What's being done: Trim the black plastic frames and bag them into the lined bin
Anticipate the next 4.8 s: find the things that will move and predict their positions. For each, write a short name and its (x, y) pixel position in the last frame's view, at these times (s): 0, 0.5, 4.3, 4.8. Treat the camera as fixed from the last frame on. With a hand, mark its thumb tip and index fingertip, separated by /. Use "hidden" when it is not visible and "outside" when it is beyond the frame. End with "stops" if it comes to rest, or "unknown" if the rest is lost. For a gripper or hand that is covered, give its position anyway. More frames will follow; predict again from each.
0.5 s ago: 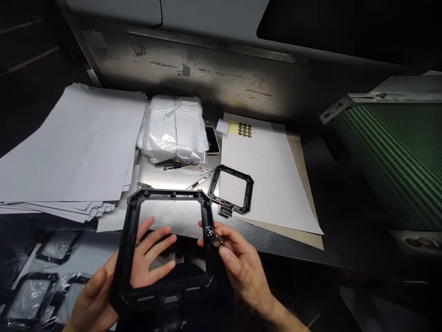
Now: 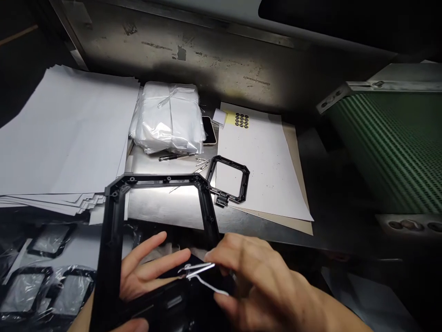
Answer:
black plastic frame: (159, 252) (163, 265) hidden hidden
metal nail clipper: (200, 274) (200, 309) (211, 206) (211, 206)
left hand: (141, 309)/(163, 231) outside/(167, 242) unknown
right hand: (219, 302)/(206, 266) outside/(211, 311) (175, 147)/(176, 144) (186, 134)/(186, 135)

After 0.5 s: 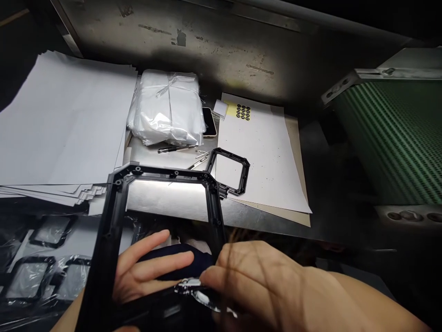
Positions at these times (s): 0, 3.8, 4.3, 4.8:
metal nail clipper: (198, 293) (211, 197) stops
clear plastic bag: hidden hidden (176, 113) (180, 129)
right hand: (218, 315)/(209, 294) (174, 137)/(175, 135) (186, 124)/(185, 126) (190, 126)/(186, 133)

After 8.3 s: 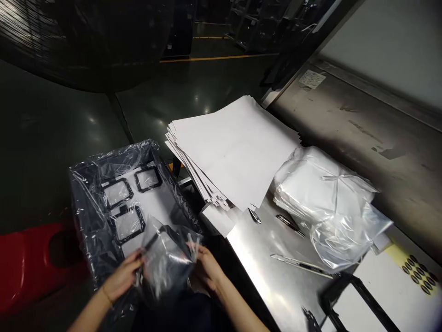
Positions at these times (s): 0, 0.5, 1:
black plastic frame: (360, 312) (360, 312) outside
right hand: (190, 248)/(187, 250) (303, 308)/(293, 297) outside

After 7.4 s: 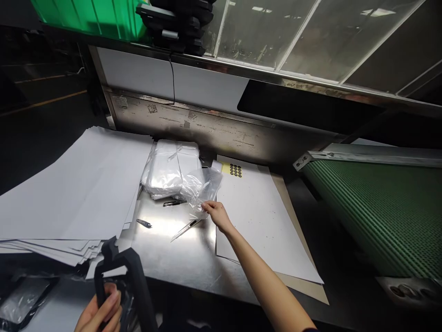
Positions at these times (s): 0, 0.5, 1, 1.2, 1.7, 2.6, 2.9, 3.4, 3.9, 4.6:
black plastic frame: hidden (173, 232) (197, 223) (169, 227) (117, 294) outside outside outside outside outside
clear plastic bag: (203, 190) (206, 185) (213, 198) (232, 206) (202, 225) (229, 284) (223, 296) (192, 294) outside hidden
right hand: (201, 202)/(201, 202) (200, 191)/(199, 190) (208, 205)/(209, 209) (231, 204)/(232, 213) (199, 224)/(203, 226) (235, 256)/(239, 259) outside (217, 287)/(213, 292) unknown

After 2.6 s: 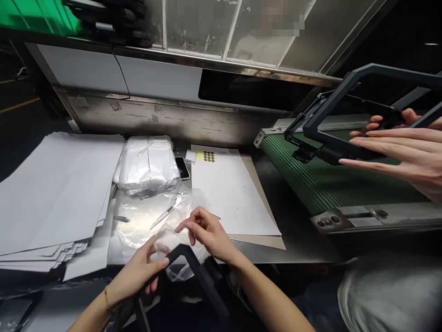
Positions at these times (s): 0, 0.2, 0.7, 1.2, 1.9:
black plastic frame: (183, 290) (166, 301) (156, 309) outside outside
clear plastic bag: (176, 240) (174, 252) (154, 259) (124, 327) hidden
left hand: (168, 258)/(166, 236) (146, 273)/(149, 264) (127, 300)/(127, 284) outside outside
right hand: (189, 221)/(193, 223) (206, 277)/(205, 288) (184, 254)/(181, 259) unknown

